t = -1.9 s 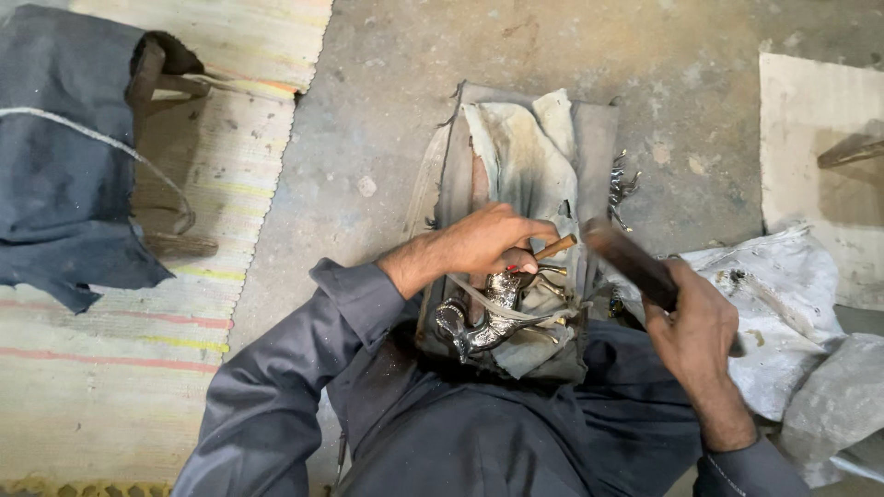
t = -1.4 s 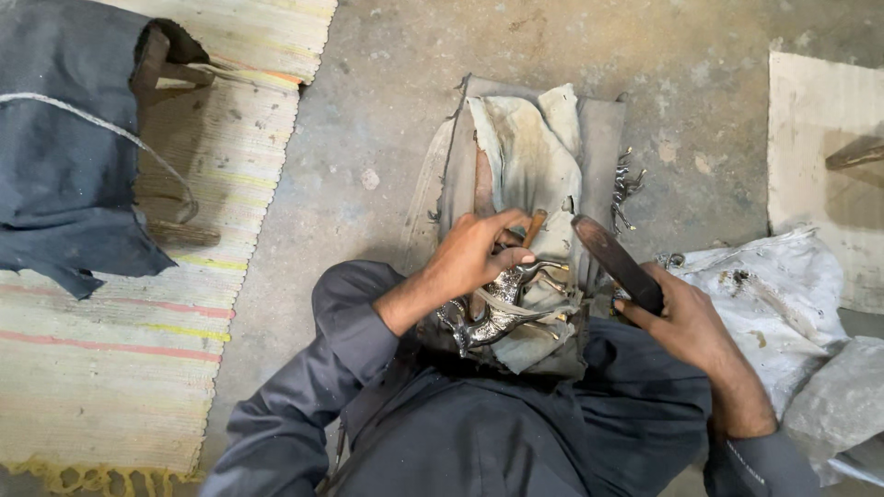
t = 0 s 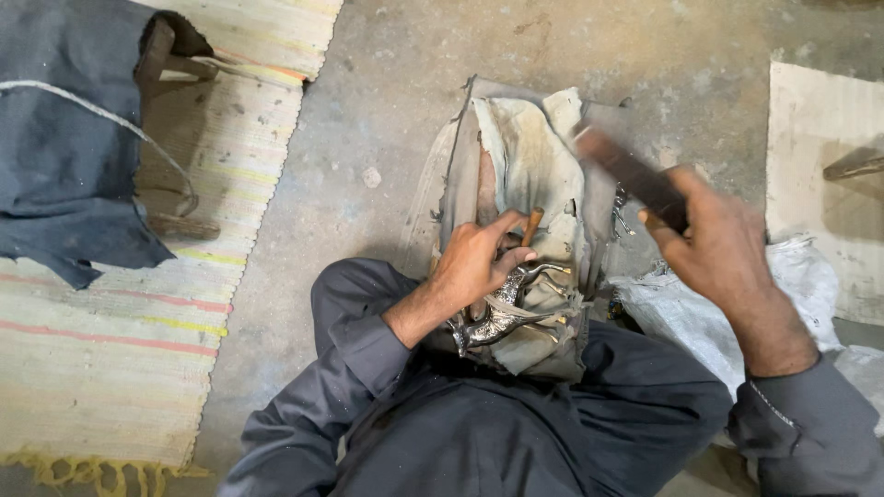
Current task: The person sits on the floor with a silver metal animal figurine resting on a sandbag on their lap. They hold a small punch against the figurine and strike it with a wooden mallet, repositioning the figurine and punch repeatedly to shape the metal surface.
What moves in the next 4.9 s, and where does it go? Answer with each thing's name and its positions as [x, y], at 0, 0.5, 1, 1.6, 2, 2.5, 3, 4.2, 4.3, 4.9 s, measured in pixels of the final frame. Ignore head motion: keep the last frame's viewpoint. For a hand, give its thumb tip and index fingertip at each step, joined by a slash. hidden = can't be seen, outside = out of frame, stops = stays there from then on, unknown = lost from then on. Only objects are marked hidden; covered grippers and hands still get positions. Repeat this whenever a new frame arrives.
dark wooden mallet stick: [660, 197] [657, 258] [673, 268] [670, 276] [687, 247] [655, 346] [559, 414] stops
small brown punch: [529, 232] [542, 241] [545, 245] [548, 247] [548, 241] [478, 210] hidden [475, 240] [484, 248] [443, 312]
grey cord strap: [518, 312] [518, 312] [518, 312] [518, 312] [518, 312] [518, 312] [502, 305] [530, 282] [537, 280] [511, 250]
left hand: [532, 255]/[522, 224] [536, 264]/[542, 232] [536, 268]/[544, 237] [540, 271]/[550, 237] [541, 262]/[545, 231] [490, 225]/[488, 197] [468, 242]/[460, 220] [481, 245]/[491, 237] [484, 253]/[494, 237] [469, 320]/[443, 319]
right hand: [648, 228]/[651, 199] [640, 270]/[649, 245] [657, 274]/[664, 249] [650, 279]/[664, 256] [657, 264]/[680, 240] [625, 334]/[634, 327] [572, 319]/[567, 307] [587, 312]/[601, 322] [604, 308]/[616, 316] [569, 299]/[579, 287]

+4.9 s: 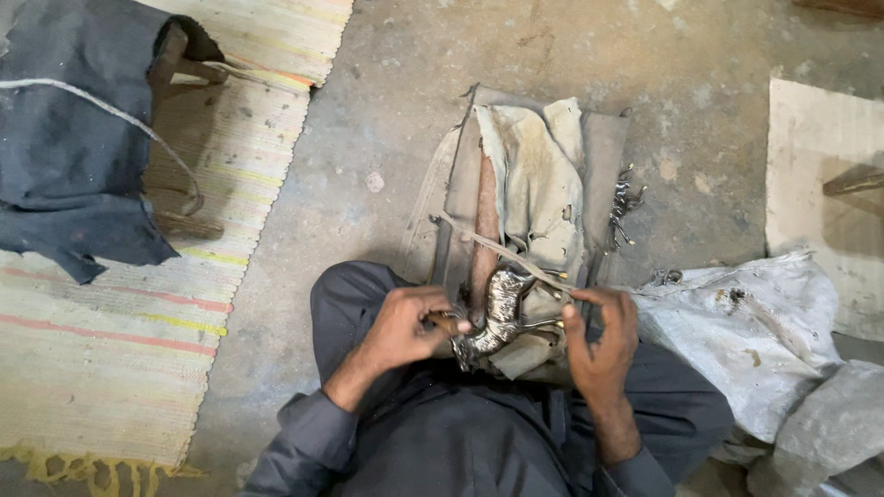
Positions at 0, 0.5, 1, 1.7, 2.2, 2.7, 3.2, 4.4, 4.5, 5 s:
small brown punch: [442, 318] [531, 396] [473, 280] [493, 215] [459, 305] [437, 290] hidden hidden hidden hidden
silver animal figurine: [501, 311] [516, 313] [537, 332] [497, 317] [511, 318] [517, 307] stops
grey cord strap: [511, 257] [513, 264] [513, 264] [532, 248] [517, 292] [506, 313] stops
pale stained cloth: [535, 189] [535, 189] [535, 189] [552, 175] [553, 184] stops
left hand: [468, 326]/[442, 324] [547, 382]/[523, 372] [478, 292]/[480, 253] [495, 230]/[476, 194] [481, 314]/[471, 311] [445, 295]/[450, 275] [426, 292]/[432, 274] [457, 218]/[459, 195] [459, 218]/[462, 198] [463, 223]/[467, 215]
right hand: [569, 307]/[578, 295] [493, 395]/[536, 310] [555, 411]/[554, 314] [509, 378]/[510, 296] [529, 368]/[547, 291] [545, 349]/[553, 300] [540, 345]/[552, 306] stops

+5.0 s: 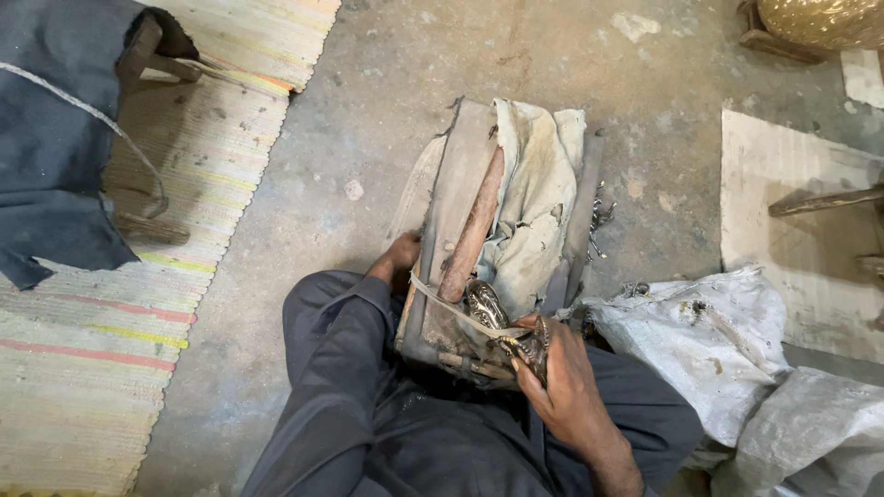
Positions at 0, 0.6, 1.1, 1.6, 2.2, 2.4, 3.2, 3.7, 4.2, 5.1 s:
dark wooden mallet stick: [535, 439] [535, 439] [535, 439] [535, 439] [535, 439] [535, 439] [535, 439] [559, 436] [654, 340] [683, 320]
small brown punch: hidden hidden hidden [399, 343] [401, 370] [410, 349] [451, 265] [521, 286] [538, 304] [543, 309]
grey cord strap: [478, 326] [478, 326] [484, 323] [480, 330] [477, 328] [478, 330] [503, 330] stops
left hand: [439, 235]/[443, 228] [454, 251]/[445, 251] [432, 283]/[427, 272] [420, 358]/[407, 345] [418, 361]/[420, 336] [407, 312]/[405, 288] [457, 279]/[458, 258] [520, 310]/[534, 268] [532, 324]/[539, 294] [532, 325]/[539, 298]
right hand: [518, 363]/[525, 322] [520, 363]/[529, 320] [518, 351]/[526, 308] [519, 340]/[527, 311] [516, 343]/[524, 311] [519, 350]/[533, 299] [607, 340]/[603, 326] [555, 373]/[545, 360] [637, 351]/[655, 336] [684, 338]/[696, 307]

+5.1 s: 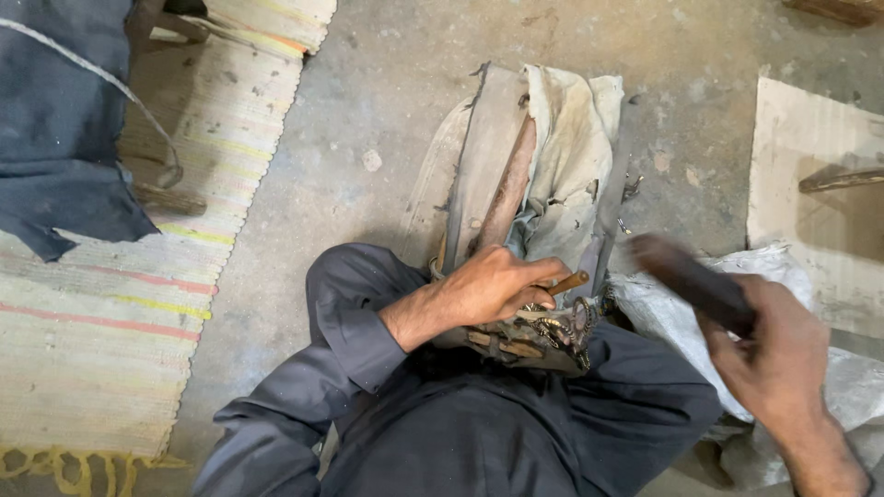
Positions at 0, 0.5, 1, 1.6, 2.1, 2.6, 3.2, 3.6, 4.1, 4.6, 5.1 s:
dark wooden mallet stick: [729, 305] [732, 294] [709, 297] [717, 307] [714, 302] [735, 303] [715, 314] [714, 320] [713, 296] [725, 306] [703, 305]
left hand: [552, 301]/[561, 275] [554, 303]/[559, 273] [547, 300]/[560, 271] [545, 303]/[566, 278] [544, 298]/[553, 271] [532, 293]/[554, 271] [531, 299]/[562, 281] [526, 295]/[556, 278] [535, 297]/[550, 274] [527, 293]/[562, 274] [539, 296]/[557, 271]
right hand: [706, 317]/[720, 286] [704, 298]/[726, 276] [699, 307]/[705, 275] [704, 319]/[706, 289] [695, 302]/[707, 273] [692, 311]/[698, 282] [688, 323]/[705, 291] [687, 330]/[696, 301] [684, 311]/[687, 279] [688, 314]/[714, 291] [679, 300]/[696, 276]

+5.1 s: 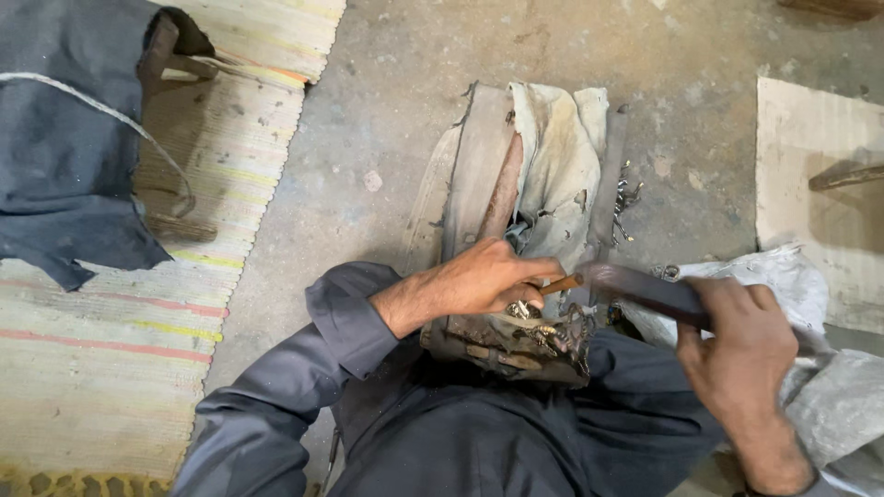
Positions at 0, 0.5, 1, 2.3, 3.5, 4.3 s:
dark wooden mallet stick: [702, 309] [689, 311] [622, 329] [616, 310] [611, 300] [625, 318]
small brown punch: [555, 287] [536, 270] [453, 282] [454, 276] [450, 271] hidden
left hand: [543, 307]/[560, 281] [541, 292]/[552, 264] [453, 290]/[458, 285] [455, 282]/[457, 272] [454, 279]/[453, 261] [444, 217]/[450, 209]
right hand: [689, 305]/[703, 280] [679, 332]/[684, 287] [595, 315]/[604, 303] [590, 296]/[593, 286] [569, 319]/[586, 303] [579, 338]/[598, 325]

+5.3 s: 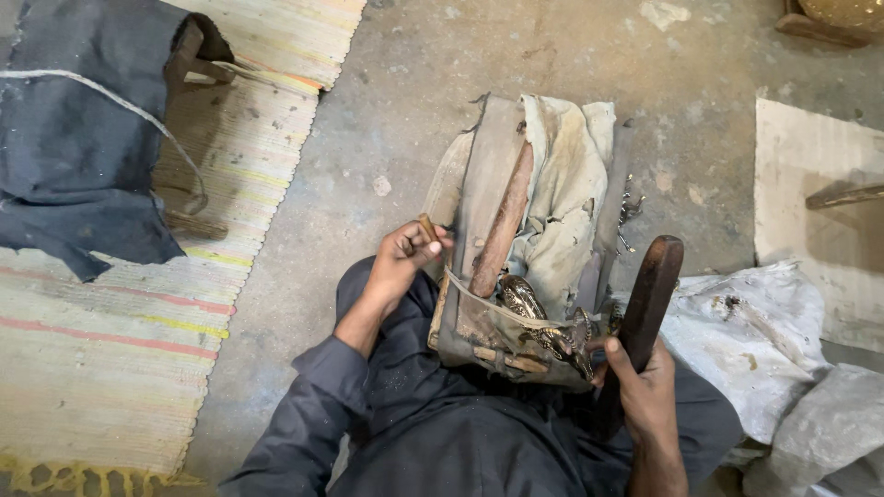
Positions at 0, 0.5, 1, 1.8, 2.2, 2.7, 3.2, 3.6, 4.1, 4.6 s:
dark wooden mallet stick: [635, 335] [607, 347] [634, 333] [669, 302] [671, 309] [676, 298] [675, 299] [680, 280] [678, 288] [678, 301]
small brown punch: [434, 239] [469, 253] [544, 282] [543, 290] [545, 292] [544, 287] [547, 290] [545, 281] [549, 286] [549, 289]
left hand: [442, 240]/[447, 225] [480, 271]/[482, 252] [537, 304]/[546, 268] [538, 314]/[545, 281] [538, 314]/[546, 283] [535, 311]/[543, 280] [536, 314]/[546, 281] [535, 308]/[542, 275] [537, 309]/[549, 276] [537, 311]/[556, 280]
right hand: [610, 342]/[611, 341] [587, 352]/[583, 339] [613, 358]/[615, 337] [664, 319]/[663, 276] [665, 318]/[669, 283] [668, 309]/[669, 276] [671, 311]/[681, 283] [672, 294]/[668, 266] [668, 296]/[685, 275] [671, 311]/[681, 281]

